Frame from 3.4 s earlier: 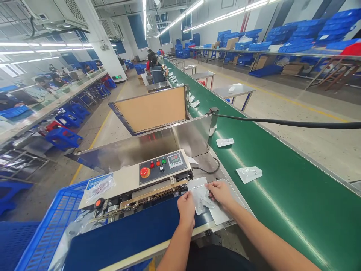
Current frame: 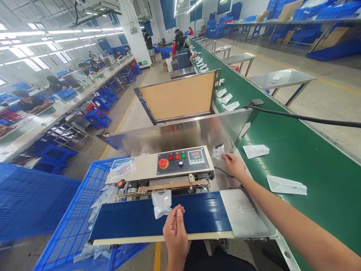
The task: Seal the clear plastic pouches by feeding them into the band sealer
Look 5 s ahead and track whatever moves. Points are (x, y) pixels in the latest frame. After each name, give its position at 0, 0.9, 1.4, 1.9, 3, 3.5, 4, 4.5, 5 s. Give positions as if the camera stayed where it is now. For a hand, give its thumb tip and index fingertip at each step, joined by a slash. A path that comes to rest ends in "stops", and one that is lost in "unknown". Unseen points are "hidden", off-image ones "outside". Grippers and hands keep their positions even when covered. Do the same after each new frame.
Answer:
clear plastic pouch: (218, 151) (223, 197) (192, 199) (162, 203) (162, 203) hidden hidden hidden hidden
clear plastic pouch: (286, 185) (286, 185) (286, 185) (312, 217) (222, 199) (190, 199) stops
clear plastic pouch: (256, 151) (256, 151) (256, 151) (256, 151) (256, 151) (256, 151) (253, 179) (248, 217) (217, 200)
left hand: (180, 210)/(181, 207) (215, 189)/(215, 197) (180, 194)/(182, 195) (177, 209)/(177, 206) (213, 191)/(214, 194) (179, 197)/(176, 194) (184, 209)/(183, 204) (230, 198)/(234, 205) (209, 190)/(210, 195)
right hand: (224, 156)/(222, 157) (232, 192)/(238, 203) (216, 186)/(217, 193) (317, 202)/(317, 208) (228, 190)/(232, 196) (262, 181)/(260, 186) unknown

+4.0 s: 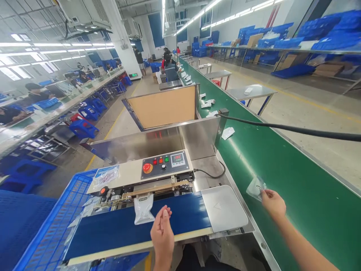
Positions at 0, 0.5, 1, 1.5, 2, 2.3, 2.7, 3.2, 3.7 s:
clear plastic pouch: (222, 177) (214, 205) (195, 198) (170, 203) hidden hidden hidden hidden hidden
left hand: (166, 210)/(167, 207) (205, 194)/(211, 202) (190, 190)/(192, 196) (161, 199)/(161, 197) (341, 257)/(314, 240) outside/(341, 245) outside outside outside

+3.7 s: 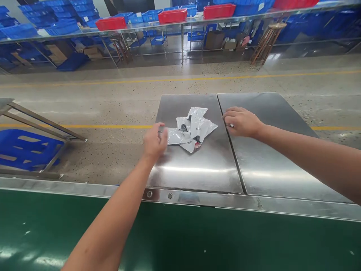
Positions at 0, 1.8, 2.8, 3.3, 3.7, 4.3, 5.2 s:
bunch of plastic pouches: (202, 124) hidden (298, 188) outside hidden hidden hidden
bunch of plastic pouches: (179, 137) (183, 138) (187, 148) (198, 160) hidden hidden hidden
left hand: (166, 131)/(166, 125) (196, 148)/(197, 150) (203, 150)/(191, 152) (204, 143)/(198, 147) unknown

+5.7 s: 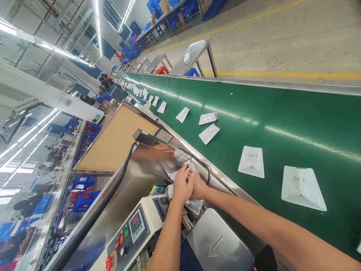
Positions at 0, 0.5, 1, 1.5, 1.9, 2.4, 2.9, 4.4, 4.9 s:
bunch of plastic pouches: (189, 166) (190, 176) (179, 162) (177, 164) (182, 160) (177, 156) stops
bunch of plastic pouches: (189, 199) (186, 194) (182, 188) (176, 180) (177, 172) (169, 175) stops
clear plastic pouch: hidden hidden hidden hidden hidden outside (344, 214) (167, 217) (156, 239)
clear plastic pouch: (303, 188) (303, 188) (303, 188) (303, 188) (303, 188) (303, 188) (329, 196) (174, 206) (166, 218)
clear plastic pouch: (252, 162) (252, 162) (252, 162) (252, 162) (252, 162) (252, 162) (272, 170) (168, 208) (148, 237)
left hand: (190, 175)/(191, 168) (179, 162)/(183, 153) (171, 163)/(172, 162) (174, 145)/(174, 146) (179, 143)/(181, 142) (212, 188)/(216, 186) (268, 158)/(266, 158) (162, 203)/(170, 201) (171, 218)/(181, 208)
right hand: (185, 189)/(180, 176) (181, 172)/(184, 154) (171, 173)/(176, 155) (174, 156)/(178, 147) (182, 149)/(181, 145) outside (323, 189)/(324, 190) (172, 191)/(175, 189) (167, 201)/(176, 191)

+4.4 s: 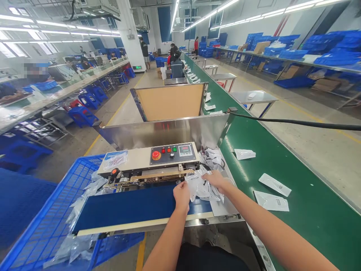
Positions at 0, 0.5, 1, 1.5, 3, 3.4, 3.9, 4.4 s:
clear plastic pouch: (215, 193) (227, 201) (243, 200) (218, 193) (207, 182) stops
clear plastic pouch: (205, 188) (208, 192) (214, 189) (194, 185) (112, 197) hidden hidden hidden
clear plastic pouch: (192, 185) (168, 192) (168, 192) (168, 192) hidden hidden hidden hidden
clear plastic pouch: (271, 201) (271, 201) (271, 201) (271, 201) (271, 201) outside (308, 238) (288, 204)
clear plastic pouch: (275, 184) (275, 184) (275, 184) (275, 184) (275, 184) (275, 184) (286, 187) (293, 189)
clear plastic pouch: (245, 154) (245, 154) (245, 154) (245, 154) (245, 154) (245, 154) (245, 154) (293, 181)
left hand: (189, 177)/(190, 181) (207, 195)/(210, 195) (206, 181)/(205, 194) (186, 179)/(187, 187) (167, 187)/(164, 186) (173, 189)/(172, 187) (182, 193)/(181, 193) (184, 200)/(182, 200)
right hand: (202, 176)/(205, 178) (208, 181)/(208, 180) (217, 183)/(223, 190) (200, 180)/(207, 183) (224, 188)/(222, 187) (328, 270)/outside unknown

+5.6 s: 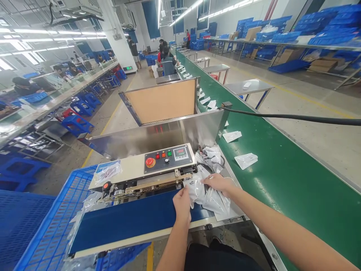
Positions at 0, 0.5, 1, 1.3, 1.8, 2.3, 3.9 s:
clear plastic pouch: (220, 205) (224, 208) (235, 206) (219, 199) (206, 196) (214, 194) (138, 205)
clear plastic pouch: (213, 199) (209, 196) (209, 190) (197, 189) (170, 199) (170, 199) hidden
clear plastic pouch: (195, 188) (167, 199) (167, 199) (167, 199) (167, 199) hidden hidden
clear plastic pouch: (246, 160) (246, 160) (246, 160) (246, 160) (246, 160) (246, 160) (274, 207)
left hand: (188, 185)/(189, 189) (209, 198)/(212, 196) (201, 183)/(201, 197) (190, 183)/(192, 196) (206, 196)/(208, 193) (207, 188)/(210, 195) (197, 198)/(196, 196)
right hand: (202, 182)/(209, 185) (210, 188)/(209, 181) (213, 183)/(219, 187) (201, 181)/(208, 185) (212, 177)/(208, 177) (217, 185)/(216, 190) (273, 190)/(273, 197)

